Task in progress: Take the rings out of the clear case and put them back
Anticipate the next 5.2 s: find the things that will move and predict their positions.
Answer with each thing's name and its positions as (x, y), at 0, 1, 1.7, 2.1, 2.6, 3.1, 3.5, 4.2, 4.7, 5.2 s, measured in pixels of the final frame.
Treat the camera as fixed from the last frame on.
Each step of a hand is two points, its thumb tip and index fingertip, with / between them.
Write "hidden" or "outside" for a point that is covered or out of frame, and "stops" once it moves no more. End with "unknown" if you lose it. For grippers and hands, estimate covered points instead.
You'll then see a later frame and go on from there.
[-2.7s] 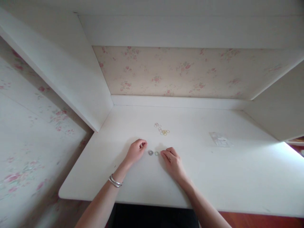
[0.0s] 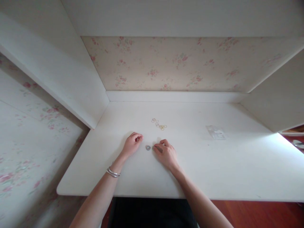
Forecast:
small yellow ring: (162, 127) (162, 127) (162, 127) (162, 127) (160, 128) (160, 128) (158, 130) (161, 147) stops
left hand: (142, 137)/(143, 138) (141, 137)/(143, 138) (141, 138)/(143, 138) (142, 138)/(143, 139) (141, 138)/(143, 139) (141, 138)/(143, 140) (141, 138)/(143, 139) (142, 138)/(143, 139) (143, 135)/(144, 136) (153, 131)/(155, 130)
right hand: (155, 147)/(154, 147) (157, 151)/(155, 149) (156, 151)/(154, 148) (163, 136)/(162, 134) (161, 129)/(159, 130) (161, 131)/(159, 130) (158, 130)/(157, 132) (163, 149)/(160, 148) (162, 151)/(158, 151) (168, 148)/(164, 148)

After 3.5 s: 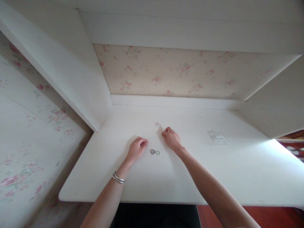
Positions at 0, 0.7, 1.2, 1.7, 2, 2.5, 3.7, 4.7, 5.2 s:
small yellow ring: (162, 134) (166, 151) (165, 153) (165, 152) (166, 153) hidden (165, 153) hidden hidden
small yellow ring: (156, 132) (156, 132) (156, 132) (157, 132) (158, 136) (164, 152) hidden hidden hidden
small yellow ring: (169, 130) (169, 130) (169, 130) (169, 130) (169, 130) (169, 130) (169, 130) (164, 153) (163, 154)
left hand: (147, 142)/(148, 143) (147, 142)/(148, 143) (149, 139)/(149, 139) (158, 135)/(159, 134) (159, 136)/(159, 137) (164, 150)/(164, 152) (147, 139)/(147, 140) (148, 141)/(149, 142) (148, 142)/(149, 143)
right hand: (163, 134)/(162, 136) (169, 153)/(165, 152) (168, 155)/(163, 155) (174, 152)/(169, 152) (170, 155)/(166, 153) (176, 151)/(172, 150) (174, 143)/(170, 139) (168, 154)/(165, 154) (165, 156)/(163, 155)

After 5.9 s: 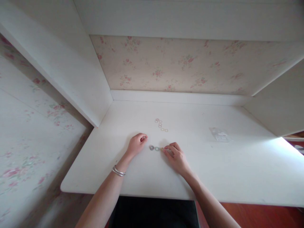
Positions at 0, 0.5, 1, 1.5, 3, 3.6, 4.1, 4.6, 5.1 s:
small yellow ring: (162, 129) (162, 129) (160, 131) (162, 147) hidden hidden hidden hidden hidden
small yellow ring: (166, 130) (166, 130) (166, 130) (166, 130) (167, 134) (163, 150) hidden hidden hidden
small pink ring: hidden (160, 126) (160, 126) (160, 126) (160, 126) (160, 126) (160, 126) (160, 126) (165, 132)
left hand: (147, 138)/(148, 139) (158, 134)/(159, 134) (162, 133)/(162, 134) (164, 145)/(164, 147) (147, 137)/(148, 138) (147, 138)/(148, 139) (145, 138)/(146, 137) stops
right hand: (166, 150)/(164, 149) (178, 148)/(175, 149) (178, 148)/(175, 150) (178, 149)/(175, 149) (169, 136)/(166, 138) (165, 151)/(162, 152) (168, 144)/(166, 144) (160, 131)/(159, 128) (166, 133)/(164, 134)

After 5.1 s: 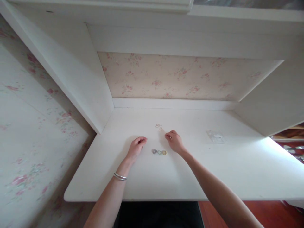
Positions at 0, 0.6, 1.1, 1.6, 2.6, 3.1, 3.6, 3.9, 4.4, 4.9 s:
small pink ring: (166, 136) (170, 153) (170, 152) (170, 152) hidden hidden hidden hidden hidden hidden
small pink ring: hidden (162, 129) (162, 129) (162, 129) (173, 152) hidden hidden hidden hidden hidden
small pink ring: hidden (161, 126) (161, 126) (161, 126) (161, 126) (161, 126) (161, 126) (161, 126) (165, 135) (171, 152)
left hand: (147, 140)/(147, 140) (148, 140)/(148, 140) (154, 141)/(153, 142) (163, 131)/(163, 129) (173, 152)/(173, 155) (171, 145)/(170, 146) (152, 142)/(151, 142) stops
right hand: (167, 136)/(165, 138) (173, 154)/(170, 155) (182, 149)/(178, 150) (188, 146)/(184, 147) (185, 147)/(182, 148) (185, 148)/(181, 149) (178, 149)/(175, 150) (168, 138)/(166, 133) (168, 134)/(165, 135) (175, 153)/(171, 153)

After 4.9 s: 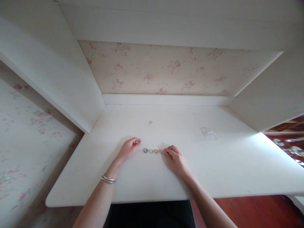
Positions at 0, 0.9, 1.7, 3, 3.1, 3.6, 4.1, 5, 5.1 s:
small pink ring: (150, 124) (150, 124) (150, 125) (163, 151) hidden hidden hidden hidden hidden
small pink ring: (151, 122) (151, 122) (151, 122) (151, 122) (151, 122) (151, 122) (150, 123) (161, 151) (161, 151)
left hand: (141, 142)/(142, 142) (141, 142)/(142, 142) (151, 128)/(151, 129) (162, 148)/(162, 149) (157, 143)/(157, 144) (141, 138)/(141, 139) stops
right hand: (165, 152)/(162, 153) (167, 150)/(164, 150) (173, 146)/(170, 148) (172, 148)/(169, 149) (172, 148)/(169, 149) (161, 138)/(158, 137) (151, 124)/(149, 126) (164, 152)/(160, 151) (164, 153)/(160, 151)

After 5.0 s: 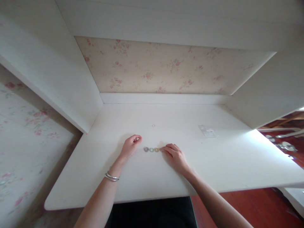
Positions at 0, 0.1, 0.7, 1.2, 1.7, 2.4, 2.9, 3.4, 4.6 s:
small pink ring: (153, 125) (153, 125) (153, 125) (153, 125) (156, 126) (169, 150) (169, 150) hidden hidden
left hand: (142, 138)/(142, 139) (142, 138)/(142, 139) (142, 138)/(142, 139) (151, 135)/(151, 136) (155, 127)/(154, 128) (165, 149)/(165, 151) (165, 150)/(165, 152) (144, 138)/(143, 139) (138, 138)/(139, 139)
right hand: (165, 150)/(161, 149) (166, 151)/(161, 150) (166, 152)/(160, 151) (175, 143)/(172, 143) (176, 143)/(172, 144) (175, 144)/(171, 144) (175, 144)/(171, 145) (172, 145)/(169, 146) (199, 127)/(203, 123)

